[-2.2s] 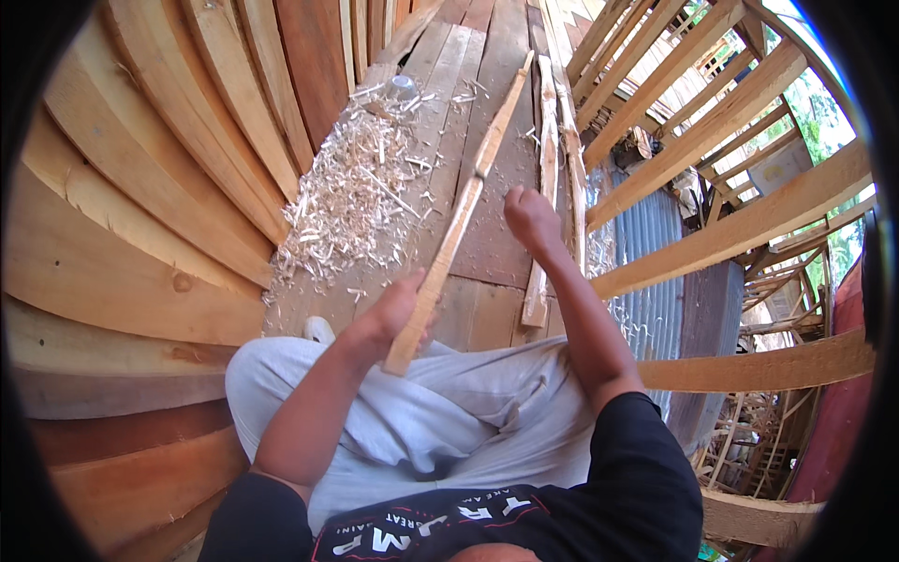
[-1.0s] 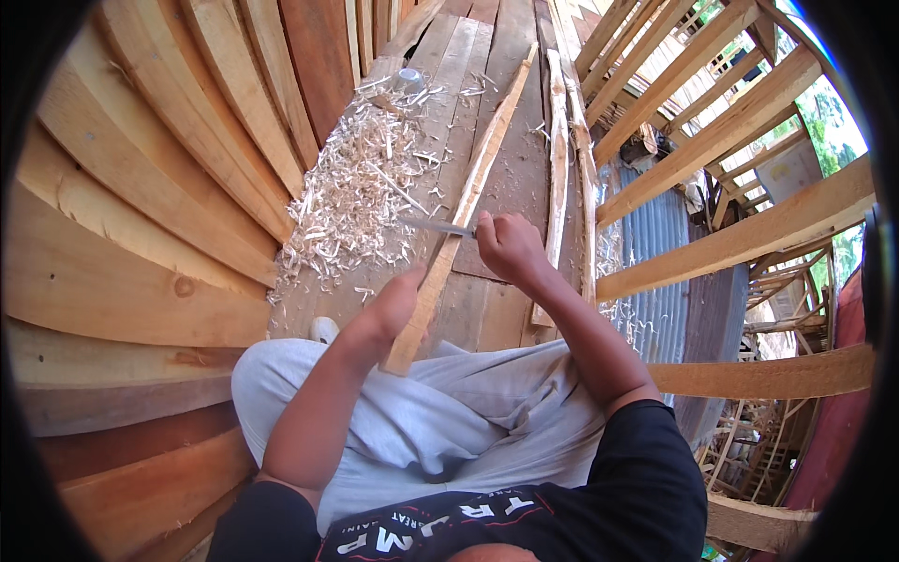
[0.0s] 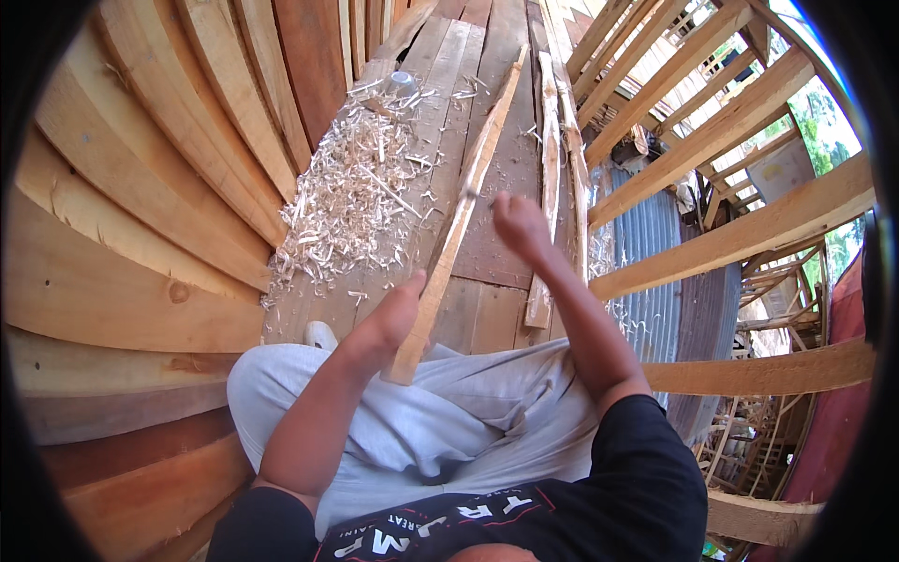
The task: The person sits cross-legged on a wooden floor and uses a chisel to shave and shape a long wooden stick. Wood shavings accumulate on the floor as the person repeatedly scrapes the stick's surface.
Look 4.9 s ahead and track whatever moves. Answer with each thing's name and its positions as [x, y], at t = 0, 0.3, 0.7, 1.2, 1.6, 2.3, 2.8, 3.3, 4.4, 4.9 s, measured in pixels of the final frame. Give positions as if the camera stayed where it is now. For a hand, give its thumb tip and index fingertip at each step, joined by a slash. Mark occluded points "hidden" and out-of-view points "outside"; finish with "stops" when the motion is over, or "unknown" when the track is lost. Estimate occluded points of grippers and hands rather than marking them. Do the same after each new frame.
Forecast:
knife with steel blade and gray handle: [485, 198] [478, 200] [466, 218] [452, 225] [465, 205] [483, 187] [504, 177] [495, 186] [478, 194] [514, 177]
left hand: [419, 266]/[436, 300] [413, 264]/[430, 299] [411, 260]/[427, 295] [415, 260]/[432, 297] [415, 260]/[432, 295] [415, 263]/[433, 301] [422, 273]/[441, 308] [421, 277]/[429, 303] [444, 316]/[433, 314] [425, 355]/[430, 333]
right hand: [501, 196]/[503, 221] [491, 202]/[497, 227] [481, 207]/[488, 233] [476, 200]/[482, 229] [485, 191]/[487, 220] [496, 186]/[495, 213] [506, 179]/[503, 208] [501, 189]/[505, 214] [500, 180]/[502, 208] [525, 162]/[488, 200]

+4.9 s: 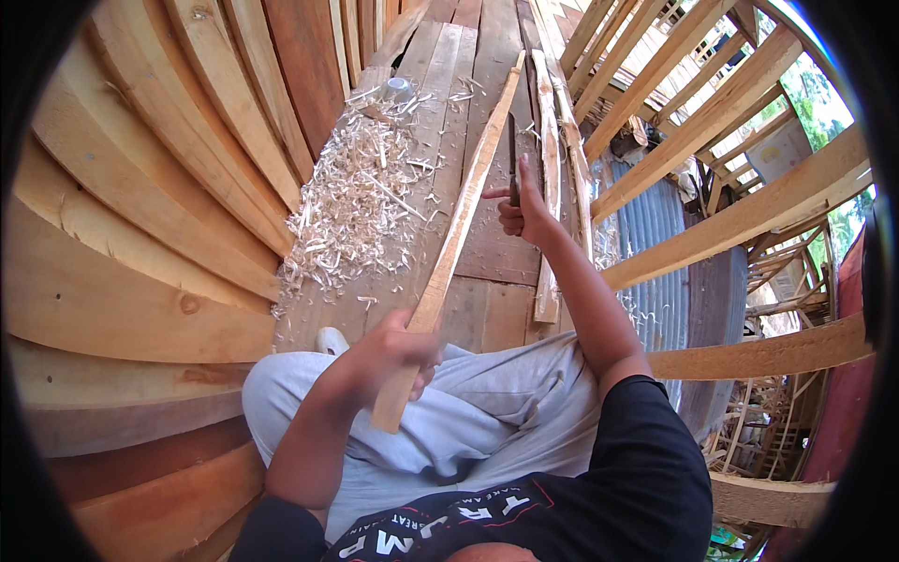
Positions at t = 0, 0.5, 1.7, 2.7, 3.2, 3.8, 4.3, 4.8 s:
knife with steel blade and gray handle: [514, 174] [506, 164] [445, 220] [450, 231] [456, 228] [497, 182] [484, 192] [470, 212]
left hand: [435, 353]/[439, 332] [437, 287]/[446, 315] [434, 306]/[438, 291] [431, 304]/[439, 288] [442, 323]/[449, 304] [440, 325]/[445, 307] [438, 321]/[440, 309] [434, 315]/[431, 304]
right hand: [523, 160]/[490, 199] [484, 171]/[496, 200] [472, 208]/[484, 236] [475, 204]/[488, 234] [489, 197]/[498, 225] [514, 177]/[516, 203] [509, 178]/[511, 201] [493, 195]/[502, 222]

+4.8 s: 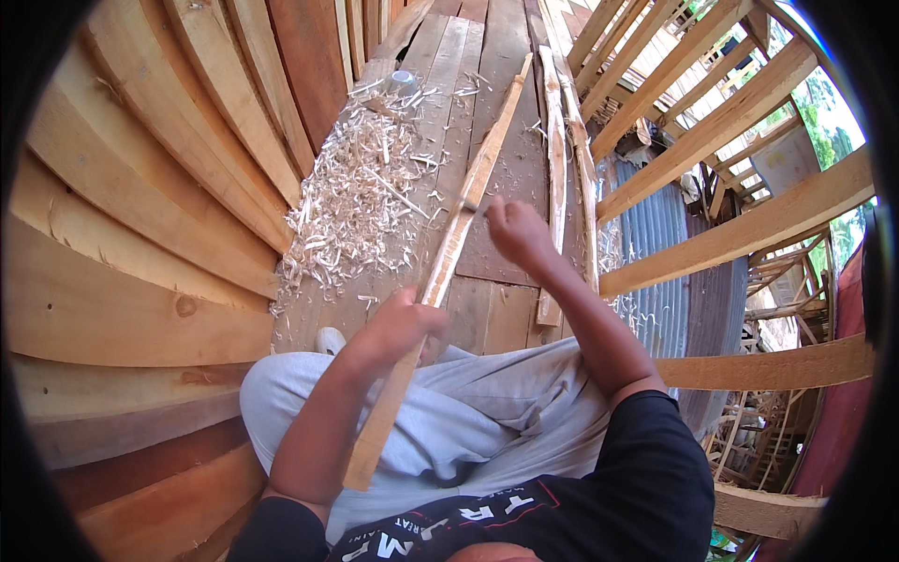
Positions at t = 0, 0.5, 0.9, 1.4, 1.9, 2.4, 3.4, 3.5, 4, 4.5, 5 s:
long flat wooden stick with bark on one side: [458, 229] [455, 228] [451, 225] [456, 210] [475, 207] [492, 195] [497, 189] [504, 188] [480, 194] [476, 190] [476, 199]
knife with steel blade and gray handle: [476, 211] [503, 182] [474, 198] [478, 182] [467, 226] [489, 193] [556, 201] [564, 204] [469, 228] [454, 247] [459, 275]
left hand: [438, 319]/[435, 307] [438, 322]/[440, 309] [431, 319]/[432, 309] [440, 285]/[430, 281] [449, 267]/[443, 277] [456, 285]/[455, 299] [445, 300]/[451, 299] [455, 306]/[456, 304] [414, 270]/[441, 291] [414, 274]/[440, 287] [427, 287]/[444, 288]
right hand: [501, 195]/[508, 222] [514, 184]/[514, 211] [503, 187]/[505, 216] [492, 179]/[486, 224] [452, 234]/[454, 252] [472, 198]/[477, 222] [560, 188]/[535, 219] [567, 193]/[555, 229] [490, 248]/[485, 255] [474, 242]/[487, 271] [476, 258]/[490, 280]

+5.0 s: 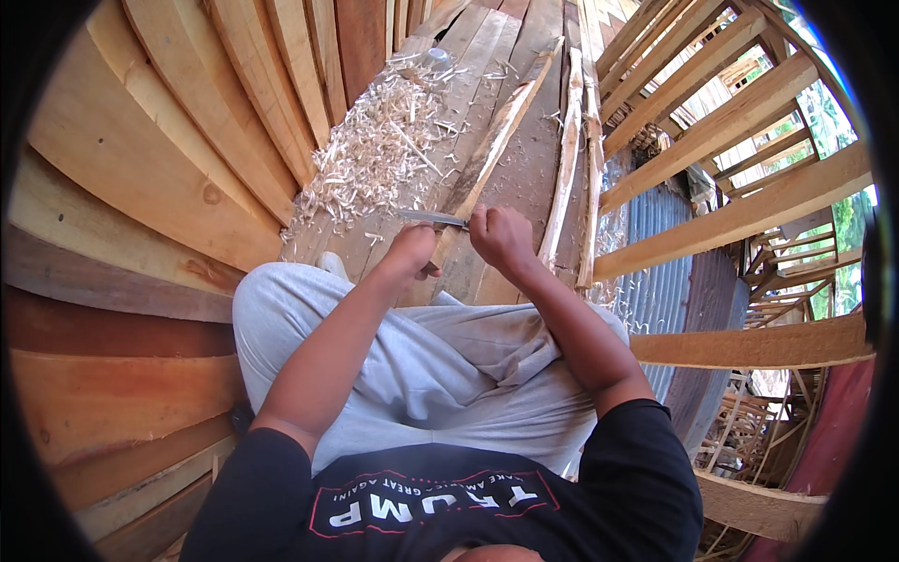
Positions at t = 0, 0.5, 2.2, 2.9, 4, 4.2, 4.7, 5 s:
long flat wooden stick with bark on one side: [485, 157] [490, 153] [489, 148] [491, 149] [477, 149] [481, 148] [475, 149] [469, 146]
knife with steel blade and gray handle: [459, 222] [485, 189] [503, 165] [529, 157] [485, 177] [497, 172] [469, 190] [454, 193]
left hand: [429, 229]/[444, 235] [430, 226]/[438, 240] [426, 215]/[432, 249] [427, 217]/[437, 253] [416, 215]/[420, 256] stops
right hand: [477, 207]/[487, 233] [506, 185]/[512, 204] [517, 161]/[521, 180] [544, 155]/[539, 180] [502, 171]/[506, 198] [508, 167]/[511, 196] [487, 175]/[496, 200] [492, 168]/[498, 197]

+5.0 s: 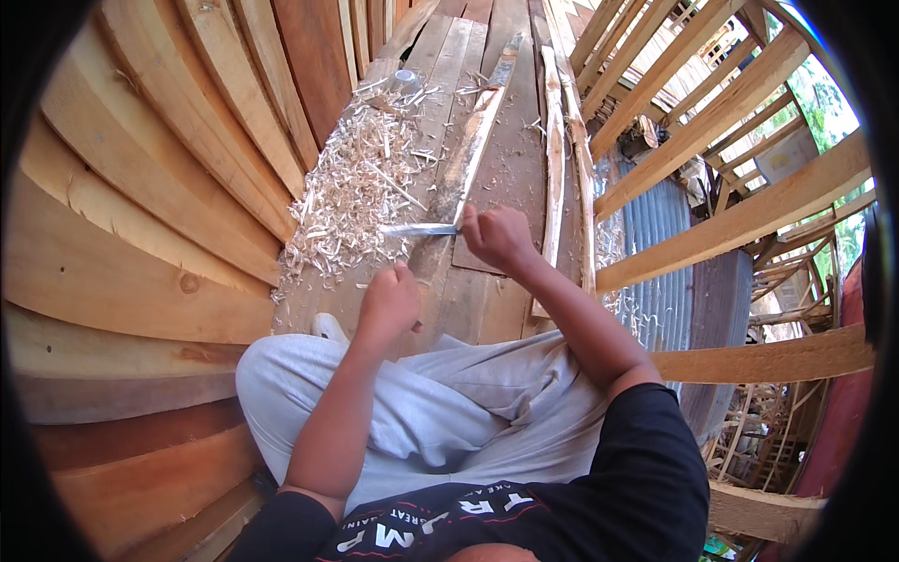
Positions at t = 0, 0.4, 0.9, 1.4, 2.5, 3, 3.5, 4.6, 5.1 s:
knife with steel blade and gray handle: [448, 229] [485, 209] [463, 221] [474, 203] [486, 206] [464, 222] [508, 182] [483, 194] [485, 189]
left hand: [407, 261]/[420, 300] [419, 267]/[425, 304] [408, 260]/[419, 301] [411, 259]/[419, 300] [409, 266]/[411, 296] [408, 270]/[415, 304] [415, 264]/[422, 301] [424, 259]/[422, 280] [430, 263]/[420, 292]
right hand: [485, 199]/[495, 227] [492, 202]/[504, 227] [489, 200]/[496, 228] [489, 200]/[500, 227] [495, 193]/[505, 218] [492, 194]/[497, 220] [526, 179]/[525, 203] [493, 202]/[490, 217] [495, 193]/[500, 212]

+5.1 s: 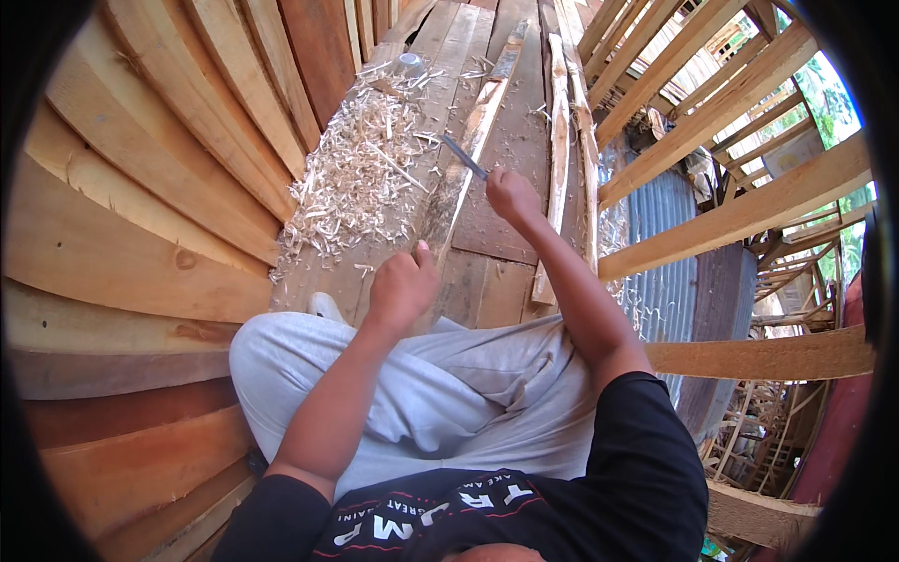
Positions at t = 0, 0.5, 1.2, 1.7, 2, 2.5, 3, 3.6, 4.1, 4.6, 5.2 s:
knife with steel blade and gray handle: [479, 171] [454, 198] [484, 166] [460, 190] [440, 211] [459, 192] [458, 183] [456, 179] [459, 186] [447, 204] [447, 200]
left hand: [421, 243]/[412, 273] [412, 243]/[411, 273] [411, 246]/[413, 281] [408, 244]/[409, 279] [401, 241]/[403, 273] [401, 239]/[402, 268] [402, 238]/[401, 269] [400, 242]/[403, 271] [405, 243]/[405, 273] [402, 241]/[402, 272] [396, 241]/[395, 269]
right hand: [488, 175]/[494, 194] [484, 185]/[488, 207] [491, 178]/[494, 196] [486, 190]/[490, 205] [467, 204]/[474, 221] [480, 186]/[484, 212] [465, 184]/[490, 218] [462, 188]/[483, 216] [480, 175]/[485, 202] [473, 188]/[482, 211] [469, 187]/[476, 214]

